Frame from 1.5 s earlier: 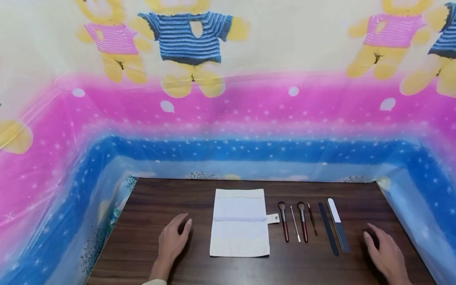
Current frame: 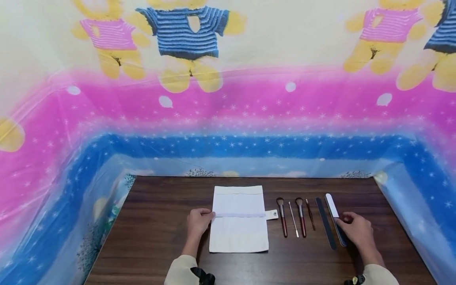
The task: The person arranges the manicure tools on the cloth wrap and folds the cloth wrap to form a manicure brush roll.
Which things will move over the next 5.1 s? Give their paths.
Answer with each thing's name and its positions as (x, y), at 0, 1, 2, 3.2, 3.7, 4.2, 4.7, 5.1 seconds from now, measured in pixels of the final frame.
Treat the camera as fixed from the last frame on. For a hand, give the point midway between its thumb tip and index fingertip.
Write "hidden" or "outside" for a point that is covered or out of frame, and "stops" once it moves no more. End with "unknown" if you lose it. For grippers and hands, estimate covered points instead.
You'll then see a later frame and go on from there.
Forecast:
white and grey nail buffer: (336, 219) (336, 217) (314, 200) (258, 194) (244, 193) (234, 193) (228, 191) (228, 191)
right hand: (331, 214) (328, 211) (306, 193) (253, 190) (239, 189) (230, 189) (225, 186) (224, 187)

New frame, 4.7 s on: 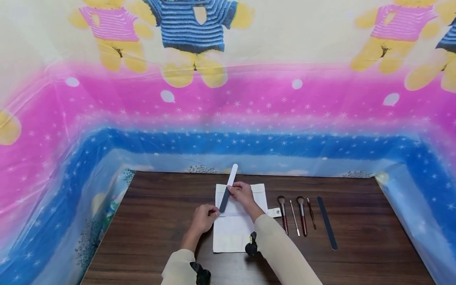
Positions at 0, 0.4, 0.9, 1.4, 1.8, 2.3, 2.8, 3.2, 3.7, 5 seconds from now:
white and grey nail buffer: (229, 188) (229, 189) (225, 197) (225, 200) (225, 201) (226, 203) (225, 211) stops
left hand: (215, 208) (216, 209) (217, 208) (217, 207) (217, 208) (217, 207) (218, 207) (216, 224) (216, 231) (219, 232)
right hand: (226, 184) (225, 185) (222, 192) (221, 193) (222, 181) (223, 182) (223, 190) stops

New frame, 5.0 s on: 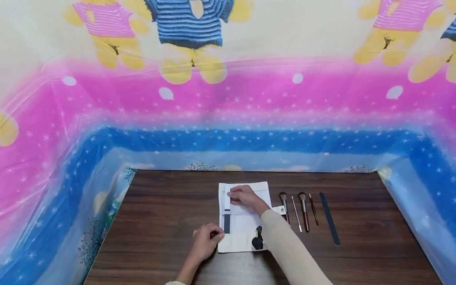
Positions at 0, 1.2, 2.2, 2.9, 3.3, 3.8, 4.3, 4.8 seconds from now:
black nail file: (329, 219) (329, 219) (329, 219) (330, 218) (330, 218) (331, 218) (329, 216) (294, 197)
left hand: (220, 230) (221, 230) (220, 225) (218, 222) (218, 222) (218, 222) (218, 222) (220, 214)
right hand: (225, 190) (224, 189) (265, 186) (320, 204) (323, 209) (322, 210) (319, 209) (284, 191)

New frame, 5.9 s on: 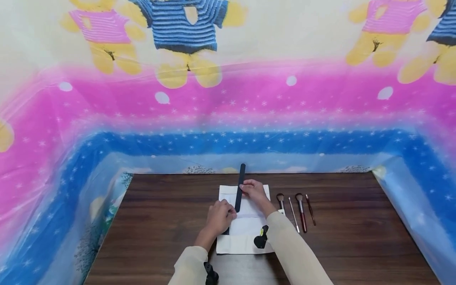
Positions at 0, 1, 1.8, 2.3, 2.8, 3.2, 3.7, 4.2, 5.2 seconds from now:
black nail file: (240, 188) (234, 202) (235, 208) (235, 209) (236, 211) (236, 215) stops
right hand: (237, 183) (230, 195) (230, 196) (229, 190) (233, 192) (232, 200) (240, 194) (285, 188) (303, 205)

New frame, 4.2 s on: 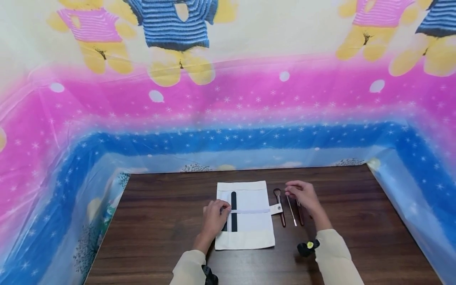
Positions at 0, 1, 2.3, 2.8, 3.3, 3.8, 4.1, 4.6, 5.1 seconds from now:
thin dark red manicure tool: (307, 203) (308, 203) (243, 201) (243, 207) (244, 207) (247, 213) stops
left hand: (227, 204) (225, 205) (239, 209) (239, 208) (239, 208) (239, 207) (239, 208) (240, 208) (245, 208)
right hand: (281, 184) (300, 200) (238, 194) (238, 198) (236, 197) (240, 202) (244, 203) (282, 193) (293, 203)

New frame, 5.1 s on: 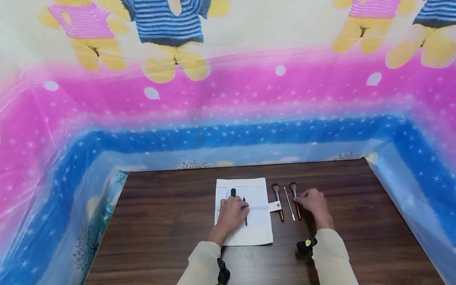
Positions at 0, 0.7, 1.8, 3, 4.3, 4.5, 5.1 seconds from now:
makeup brush with red handle: (296, 201) (265, 187) (250, 195) (251, 210) stops
silver cuticle pusher: (289, 203) (289, 203) (289, 203) (289, 203) (294, 203) (297, 203) (270, 186)
right hand: (291, 198) (260, 183) (244, 192) (248, 200) (285, 198) (286, 198) (266, 180)

